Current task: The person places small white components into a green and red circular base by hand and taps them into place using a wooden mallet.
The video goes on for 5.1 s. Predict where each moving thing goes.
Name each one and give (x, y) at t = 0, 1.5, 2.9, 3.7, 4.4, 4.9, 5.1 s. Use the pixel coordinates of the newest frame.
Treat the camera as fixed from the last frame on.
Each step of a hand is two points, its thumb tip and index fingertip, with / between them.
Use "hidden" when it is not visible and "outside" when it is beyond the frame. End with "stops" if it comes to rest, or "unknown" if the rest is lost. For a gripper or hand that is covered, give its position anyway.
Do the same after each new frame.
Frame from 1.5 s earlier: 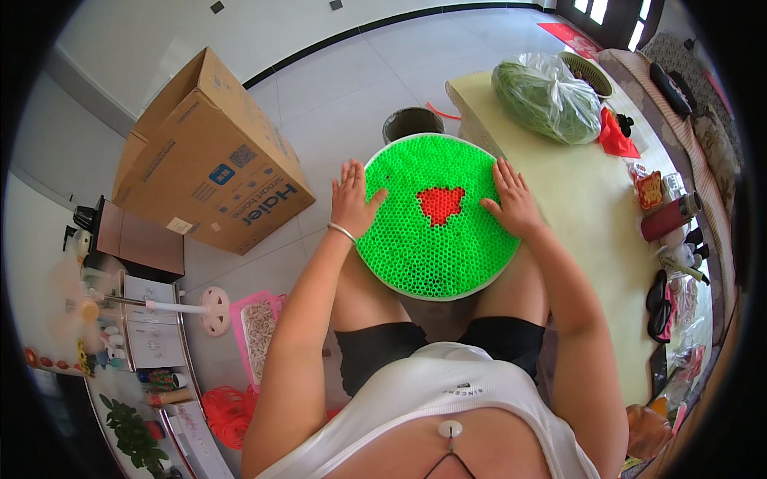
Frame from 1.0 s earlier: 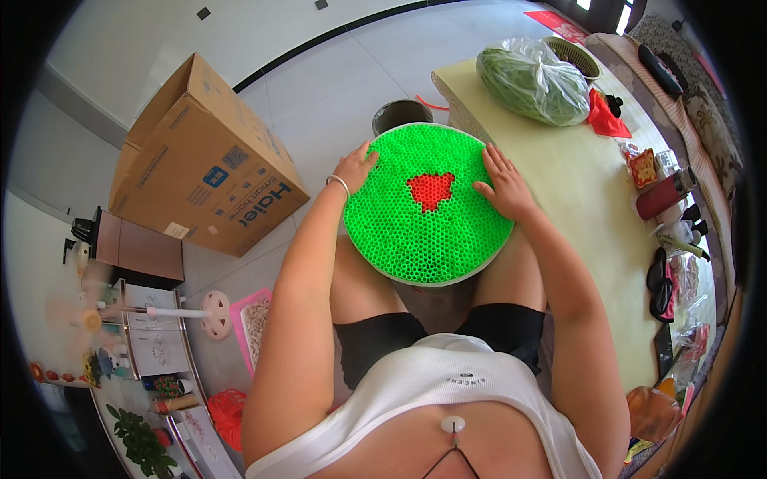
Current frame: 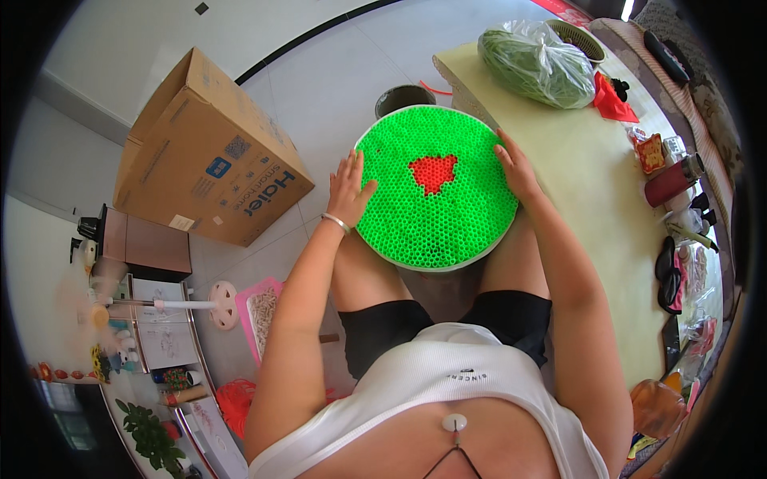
left hand: (378, 185)/(359, 154) (417, 249)/(402, 197) (367, 104)/(393, 126) (337, 139)/(372, 141) (318, 157)/(344, 160) unknown
right hand: (493, 146)/(498, 129) (443, 219)/(459, 167) (464, 108)/(457, 125) (496, 122)/(470, 138) (501, 167)/(497, 171) unknown

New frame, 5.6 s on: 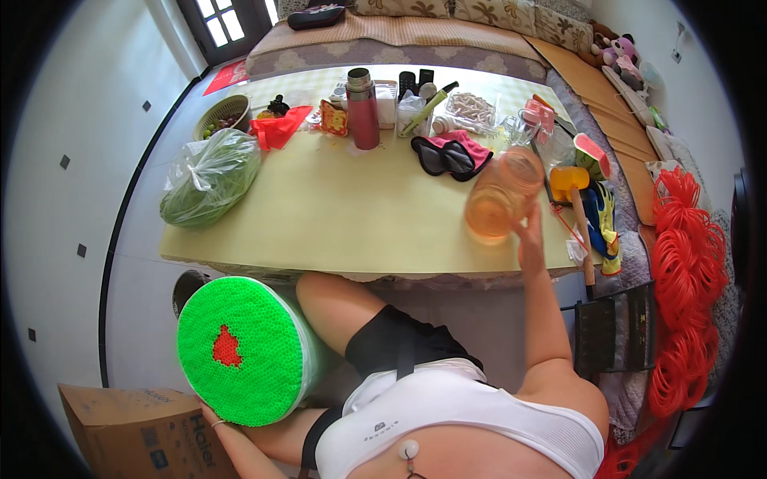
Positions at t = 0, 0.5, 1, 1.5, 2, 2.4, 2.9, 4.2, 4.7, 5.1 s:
translucent orange jar: (503, 195) (356, 164) (322, 171) stops
wooden mallet with yellow head: (578, 206) (578, 206) (578, 206) (579, 199) (572, 159) (382, 169) (206, 351) (208, 441) stops
right hand: (517, 216)/(529, 188) (362, 199)/(382, 154) (531, 182)/(534, 174) (574, 211)/(578, 212) (570, 163)/(570, 160) (471, 124)/(473, 117) (358, 270)/(349, 255) (289, 320)/(287, 315) stops

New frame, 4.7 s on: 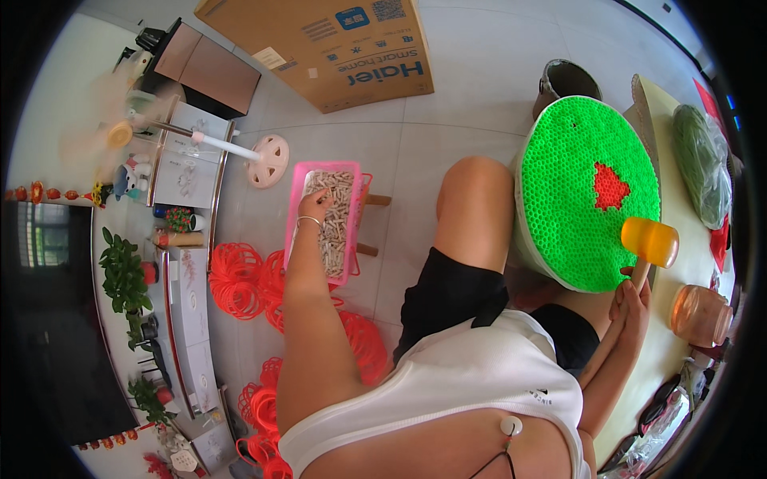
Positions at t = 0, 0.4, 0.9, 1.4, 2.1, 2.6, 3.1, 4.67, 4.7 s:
wooden mallet with yellow head: (641, 269) (642, 271) (641, 272) (640, 274) (641, 275) (639, 273) (637, 272) (649, 303) (648, 305)
handful of small white pegs: hidden hidden hidden (338, 189) (335, 193) (307, 213) (346, 143) (697, 196) (696, 194)
left hand: (335, 197)/(330, 190) (342, 216)/(329, 216) (320, 218)/(308, 212) (353, 206)/(347, 187) (339, 200)/(329, 193) (297, 195)/(303, 198) (326, 123)/(338, 124) (604, 163)/(603, 158) (605, 166)/(603, 161)
right hand: (630, 280)/(627, 271) (628, 281)/(626, 272) (626, 282)/(625, 272) (627, 282)/(626, 273) (627, 280)/(625, 271) (625, 280)/(623, 271) (613, 278)/(614, 270) (623, 309)/(625, 305) (623, 309)/(624, 305)

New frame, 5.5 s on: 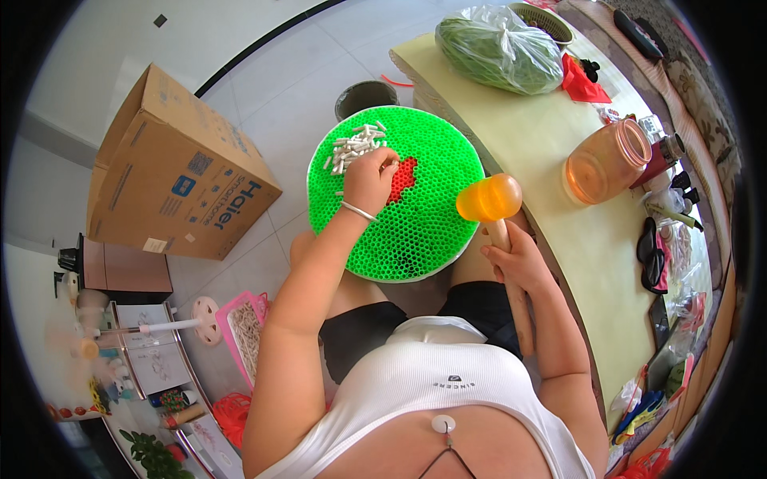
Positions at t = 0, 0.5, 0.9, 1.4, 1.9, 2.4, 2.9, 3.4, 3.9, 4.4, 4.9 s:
wooden mallet with yellow head: (499, 231) (499, 231) (500, 231) (500, 231) (500, 230) (490, 196) (478, 184) (459, 150) (473, 173) (441, 137) (465, 172)
left hand: (397, 166)/(396, 157) (384, 171)/(383, 167) (383, 160)/(383, 158) (370, 137)/(369, 132) (412, 154)/(412, 151) (415, 152)/(412, 154) (417, 155)/(416, 154) (394, 153)/(396, 149) (412, 157)/(412, 157) (362, 128)/(362, 127) (382, 143)/(379, 145)

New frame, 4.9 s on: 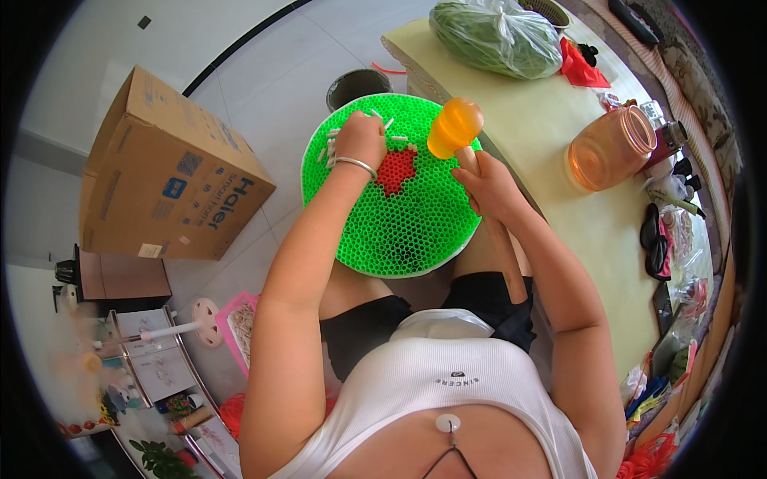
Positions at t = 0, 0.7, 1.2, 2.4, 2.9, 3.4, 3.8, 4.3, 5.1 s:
left hand: (378, 134)/(375, 136) (397, 138)/(400, 132) (408, 147)/(411, 142) (403, 150)/(402, 143) (415, 152)/(412, 150) (415, 149)/(411, 150) (404, 148)/(403, 143) (376, 151)/(375, 150) (405, 152)/(405, 146)

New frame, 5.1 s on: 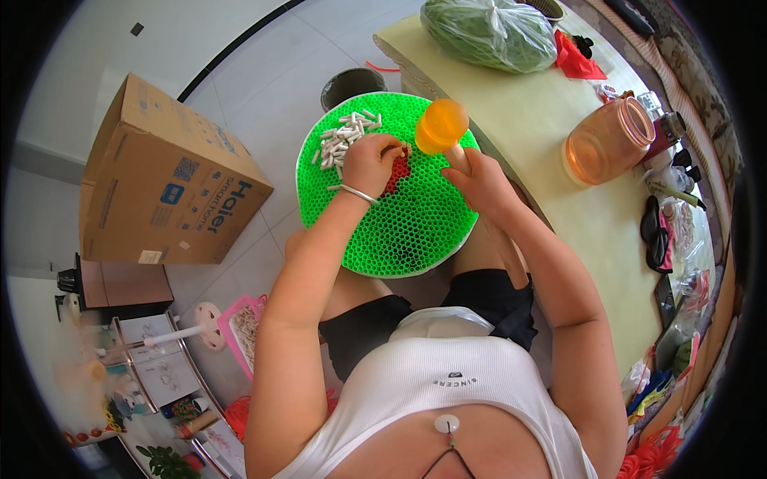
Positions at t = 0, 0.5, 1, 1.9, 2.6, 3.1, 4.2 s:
left hand: (398, 151)/(398, 145) (401, 143)/(401, 141) (404, 147)/(404, 144) (374, 129)/(375, 124) (382, 142)/(378, 139) (389, 150)/(382, 150) (392, 148)/(389, 144)

